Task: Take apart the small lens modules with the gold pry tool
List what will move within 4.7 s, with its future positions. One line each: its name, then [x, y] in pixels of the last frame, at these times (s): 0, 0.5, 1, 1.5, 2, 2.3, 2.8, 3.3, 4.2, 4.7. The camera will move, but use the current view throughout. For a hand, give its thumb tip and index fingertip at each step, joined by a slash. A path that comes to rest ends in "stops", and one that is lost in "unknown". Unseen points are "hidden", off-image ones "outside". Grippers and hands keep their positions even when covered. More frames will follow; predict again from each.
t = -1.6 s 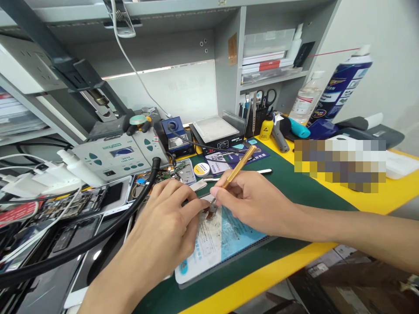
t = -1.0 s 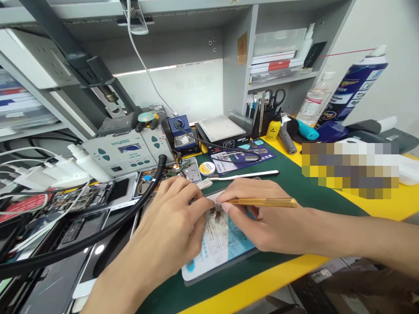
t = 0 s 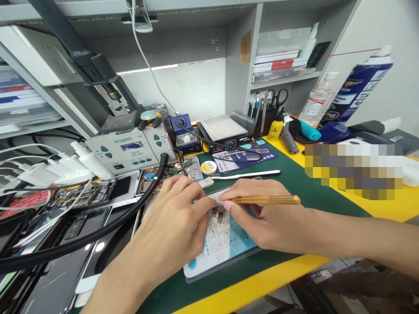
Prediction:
gold pry tool: [260, 200] [260, 190] stops
right hand: [229, 204]/[220, 206] [231, 193]/[221, 192] [232, 192]/[222, 192] [231, 193]/[221, 193] [231, 194]/[221, 193] [231, 194]/[221, 193] [231, 193]/[221, 195] stops

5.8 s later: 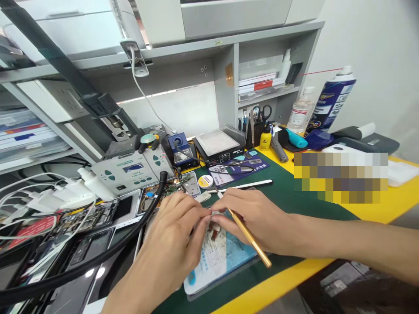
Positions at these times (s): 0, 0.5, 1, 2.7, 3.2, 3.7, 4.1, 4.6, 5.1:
gold pry tool: [245, 232] [249, 232] [246, 230] [257, 214] stops
right hand: [218, 218]/[214, 215] [220, 216]/[217, 220] [218, 218]/[215, 213] [235, 202]/[227, 202] [235, 201]/[227, 200] [235, 200]/[225, 198] stops

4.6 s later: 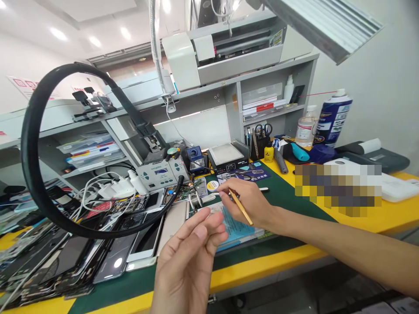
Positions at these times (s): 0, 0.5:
left hand: [208, 223]/[208, 211] [218, 217]/[211, 211]

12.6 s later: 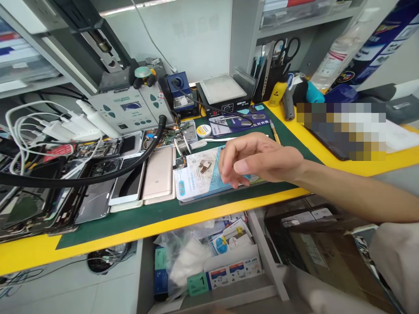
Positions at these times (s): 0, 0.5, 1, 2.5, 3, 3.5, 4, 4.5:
white cleaning wipe: hidden hidden [238, 243] [203, 252] [203, 252] hidden hidden hidden
grey desk drawer: [206, 263] [206, 263] [206, 263] [206, 263] [206, 263] [220, 228] hidden hidden
right hand: [236, 172]/[230, 175] [235, 177]/[231, 179] [233, 171]/[230, 176] [226, 193]/[223, 195] [226, 153]/[241, 167] [235, 128]/[237, 134] [245, 152]/[237, 144] [239, 145]/[233, 139]

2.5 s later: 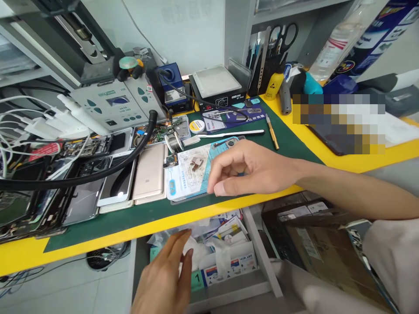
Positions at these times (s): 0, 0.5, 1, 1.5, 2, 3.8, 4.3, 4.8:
grey desk drawer: [203, 258] [203, 258] [201, 228] hidden hidden hidden hidden hidden
right hand: [214, 193]/[212, 196] [213, 151]/[230, 165] [226, 123]/[228, 130] [237, 149]/[230, 140] [231, 141]/[226, 135] [200, 140]/[198, 144] [199, 150]/[198, 156] [200, 138]/[196, 146]

